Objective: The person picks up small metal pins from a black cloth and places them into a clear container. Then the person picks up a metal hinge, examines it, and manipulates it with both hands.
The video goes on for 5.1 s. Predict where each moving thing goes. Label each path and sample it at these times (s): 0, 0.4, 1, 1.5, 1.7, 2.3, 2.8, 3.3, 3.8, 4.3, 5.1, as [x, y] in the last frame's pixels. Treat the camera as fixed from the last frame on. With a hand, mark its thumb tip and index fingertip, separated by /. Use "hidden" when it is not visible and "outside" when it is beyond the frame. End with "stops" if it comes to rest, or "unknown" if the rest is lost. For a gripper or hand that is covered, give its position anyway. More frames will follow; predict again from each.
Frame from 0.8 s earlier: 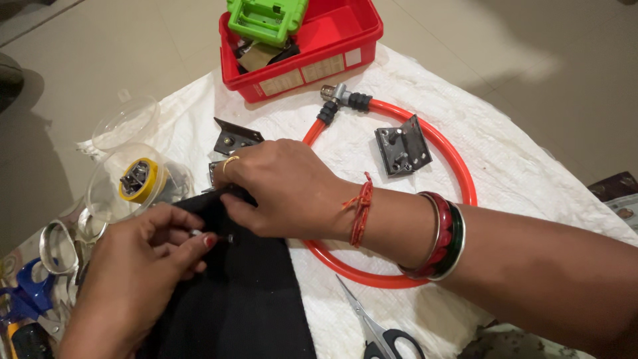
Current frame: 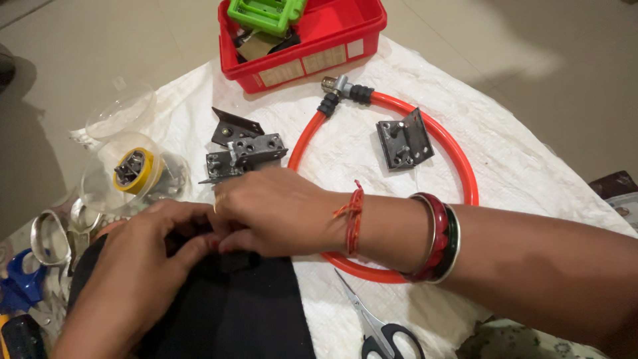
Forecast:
black cloth: [227, 299] [227, 296] [214, 284] [217, 282] [214, 276] [214, 274] [218, 270] [222, 270] [226, 272] [223, 278] [214, 261]
left hand: [213, 242]/[210, 220] [209, 239]/[211, 225] [183, 209]/[193, 191] [204, 212]/[204, 179] [188, 197]/[190, 175] [183, 209]/[195, 179] [195, 194]/[187, 185] [173, 183]/[185, 175] [181, 184]/[208, 197] [195, 209]/[196, 193] [166, 190]/[189, 189]
right hand: [225, 255]/[234, 238] [229, 250]/[225, 214] [197, 215]/[207, 200] [202, 184]/[229, 199] [201, 191]/[205, 192] [183, 194]/[196, 201] [190, 190]/[216, 201] [202, 204]/[215, 212] [220, 211]/[227, 204] [215, 202]/[213, 189] [200, 185]/[193, 169]

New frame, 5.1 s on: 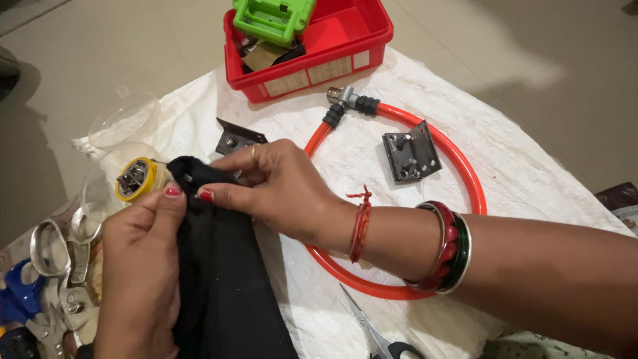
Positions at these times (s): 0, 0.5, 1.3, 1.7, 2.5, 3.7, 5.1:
black cloth: [221, 269] [213, 275] [235, 292] [224, 283] [239, 290] [211, 283] [213, 285]
small metal bolt pin: hidden [190, 199] hidden hidden hidden [215, 214] [200, 196]
left hand: [175, 198]/[197, 197] [159, 197]/[179, 189] [180, 182]/[186, 210] [189, 212]/[191, 195] [192, 190]/[216, 223] [191, 205]/[191, 192] [185, 197]/[187, 192]
right hand: [209, 194]/[202, 177] [204, 174]/[180, 192] [207, 238]/[194, 230] [214, 192]/[221, 206] [196, 211]/[218, 208] [215, 221]/[204, 217] [210, 194]/[237, 216]

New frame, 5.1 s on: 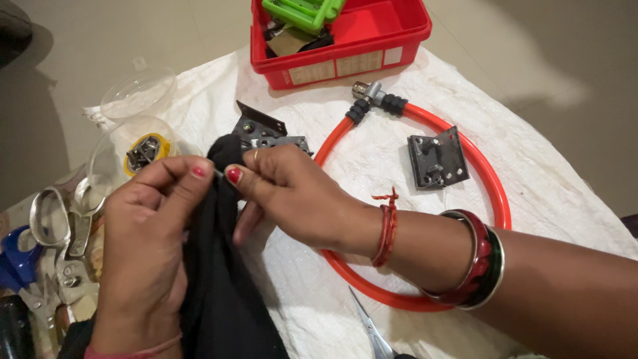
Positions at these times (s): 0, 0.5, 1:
left hand: [202, 171]/[204, 167] [195, 170]/[210, 159] [201, 184]/[216, 177]
right hand: [228, 172]/[252, 197] [233, 166]/[229, 192] [249, 148]/[244, 185]

